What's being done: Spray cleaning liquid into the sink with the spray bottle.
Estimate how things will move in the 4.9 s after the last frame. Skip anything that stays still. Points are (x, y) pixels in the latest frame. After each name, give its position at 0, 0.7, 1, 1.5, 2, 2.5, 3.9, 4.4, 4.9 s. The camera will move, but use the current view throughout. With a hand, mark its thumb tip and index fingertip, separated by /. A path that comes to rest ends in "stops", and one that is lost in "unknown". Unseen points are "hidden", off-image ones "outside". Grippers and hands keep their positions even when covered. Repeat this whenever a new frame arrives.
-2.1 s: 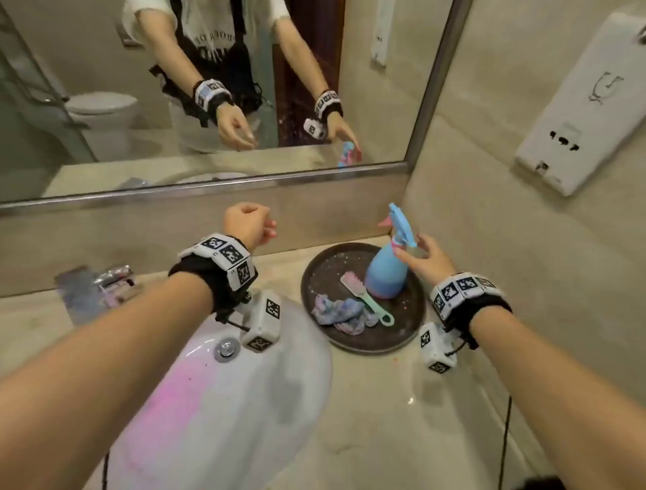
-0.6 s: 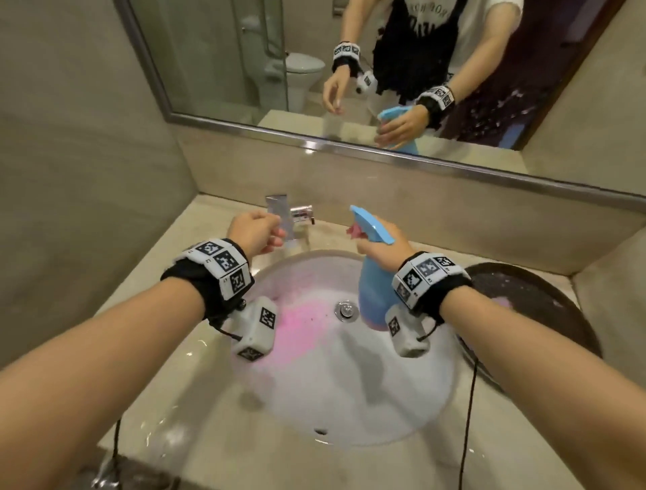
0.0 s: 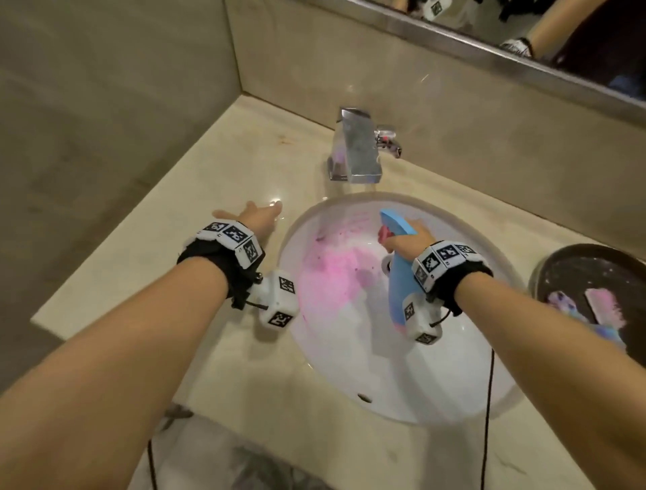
blue spray bottle: (402, 275) (385, 262) (380, 260) (372, 263) (366, 264) (357, 268) (354, 294) (353, 304) (359, 316)
left hand: (278, 202)/(246, 203) (286, 209)/(249, 199) (286, 209)/(248, 197) (286, 209)/(248, 196) (287, 209)/(248, 196) (273, 245)/(246, 211) (261, 270)/(242, 217) stops
right hand: (389, 245)/(393, 243) (370, 234)/(370, 235) (365, 236)/(364, 234) (357, 239)/(357, 236) (348, 244)/(344, 241) (339, 251)/(339, 244) (327, 289)/(322, 292) (325, 307)/(330, 304) (330, 319)/(331, 320)

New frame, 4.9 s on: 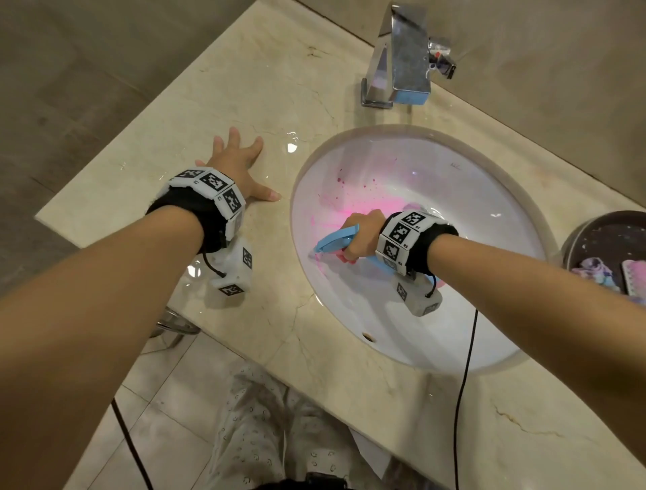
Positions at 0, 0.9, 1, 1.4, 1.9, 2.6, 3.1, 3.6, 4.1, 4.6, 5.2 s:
blue spray bottle: (373, 259) (382, 267) (380, 261) (376, 251) (373, 239) (380, 218) (384, 211) (412, 217) (524, 218) outside outside
left hand: (275, 197)/(259, 137) (276, 198)/(258, 137) (275, 198)/(259, 137) (276, 198)/(260, 137) (277, 198)/(260, 137) (277, 198)/(261, 136) (274, 199)/(260, 133) (274, 199)/(260, 132) (397, 156)/(377, 131) (609, 185)/(579, 168) (643, 200)/(616, 194)
right hand: (343, 258)/(343, 259) (349, 262)/(357, 263) (345, 252)/(357, 249) (339, 246)/(351, 243) (340, 222)/(346, 222) (349, 185)/(356, 187) (364, 180)/(365, 185) (401, 171)/(396, 177) (543, 156)/(546, 150) outside outside

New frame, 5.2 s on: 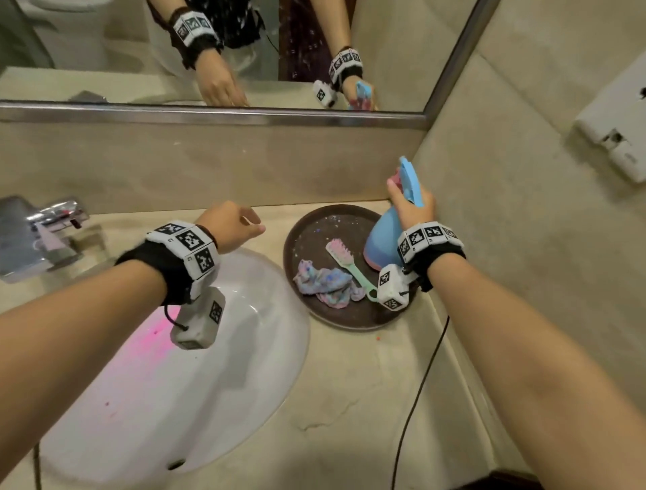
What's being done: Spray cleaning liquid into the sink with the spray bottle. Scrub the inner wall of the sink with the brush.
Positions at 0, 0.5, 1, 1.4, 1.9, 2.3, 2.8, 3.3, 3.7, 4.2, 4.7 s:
blue spray bottle: (389, 228) (389, 247) stops
green scrub brush with pink bristles: (354, 270) (354, 270) (354, 270) (348, 264) (364, 235) (260, 229) (157, 286) (163, 285) (172, 282) stops
left hand: (264, 225)/(258, 226) (267, 243)/(262, 242) (245, 269)/(241, 269) (237, 278)/(234, 278) (212, 278)/(209, 277) (148, 283)/(146, 282) (16, 365)/outside (43, 349)/outside (56, 358)/outside (58, 363)/outside (60, 365)/outside
right hand: (389, 180)/(391, 179) (378, 260)/(398, 256) (385, 291)/(375, 282) (355, 295)/(366, 284) (372, 266)/(377, 262) (283, 247)/(282, 245) (172, 278)/(184, 290) (179, 282)/(178, 283) (186, 272)/(188, 274) (178, 269)/(183, 272) (184, 273)/(194, 275)

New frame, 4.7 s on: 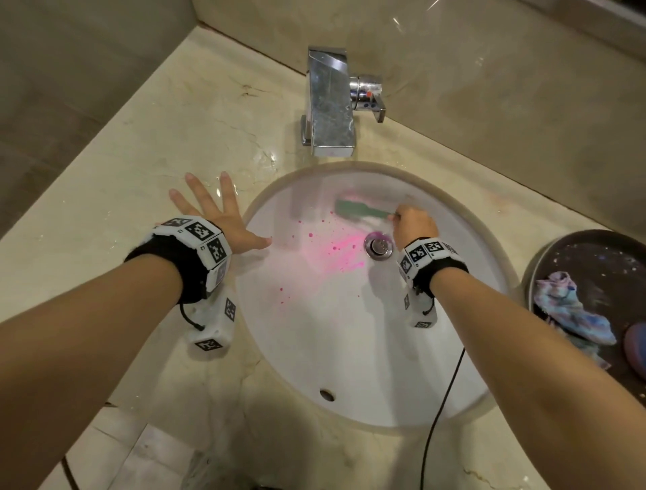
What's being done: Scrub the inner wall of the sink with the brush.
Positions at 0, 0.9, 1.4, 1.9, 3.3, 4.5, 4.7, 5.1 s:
green scrub brush with pink bristles: (367, 211) (377, 203) (380, 199) (379, 205) (389, 227) (325, 207) (348, 205) (335, 208)
left hand: (275, 239)/(219, 173) (275, 242)/(221, 172) (274, 241)/(222, 171) (274, 240)/(220, 171) (275, 225)/(232, 175) (261, 216)/(268, 165) stops
right hand: (396, 212)/(399, 218) (404, 211)/(408, 223) (408, 209)/(410, 223) (407, 217)/(409, 229) (394, 251)/(388, 257) (319, 209)/(306, 215) (342, 207)/(327, 210) (327, 212)/(313, 219)

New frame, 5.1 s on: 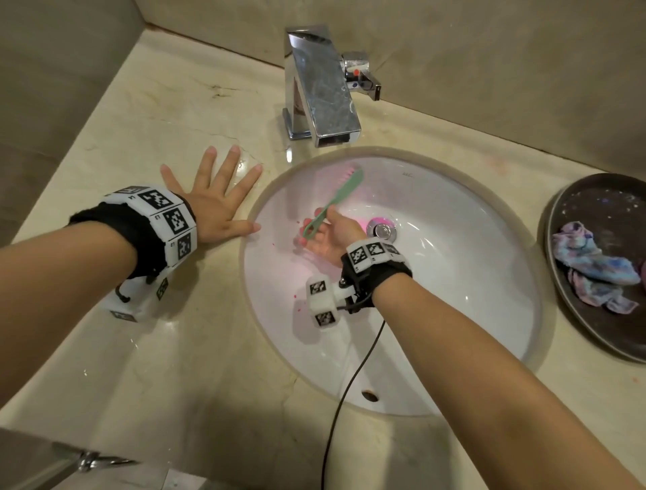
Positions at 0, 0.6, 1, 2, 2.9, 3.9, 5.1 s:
green scrub brush with pink bristles: (334, 201) (329, 203) (329, 204) (325, 199) (328, 203) (336, 201) (342, 214)
right hand: (326, 206)/(314, 216) (322, 206)/(310, 216) (323, 207)/(310, 216) (319, 203)/(306, 213) (324, 209)/(314, 221) (333, 211)/(321, 225) (335, 216)/(324, 225)

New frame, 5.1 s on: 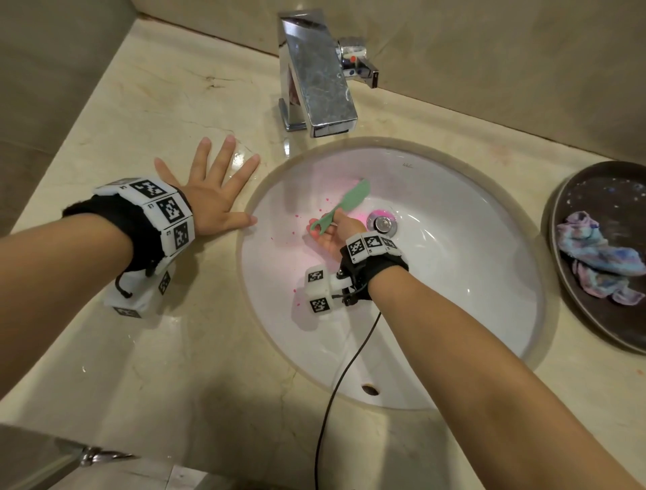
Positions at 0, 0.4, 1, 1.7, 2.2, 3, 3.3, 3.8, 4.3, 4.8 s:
green scrub brush with pink bristles: (341, 207) (354, 209) (342, 213) (343, 195) (345, 189) (337, 197) (333, 198) (338, 195) (318, 209) (311, 212)
right hand: (334, 210)/(323, 218) (344, 213)/(331, 223) (336, 221)/(331, 222) (341, 198)/(328, 204) (338, 192)/(320, 203) (336, 207)/(332, 226) (334, 206)/(332, 226) (334, 204)/(325, 220) (321, 214)/(314, 231) (318, 217)/(322, 238)

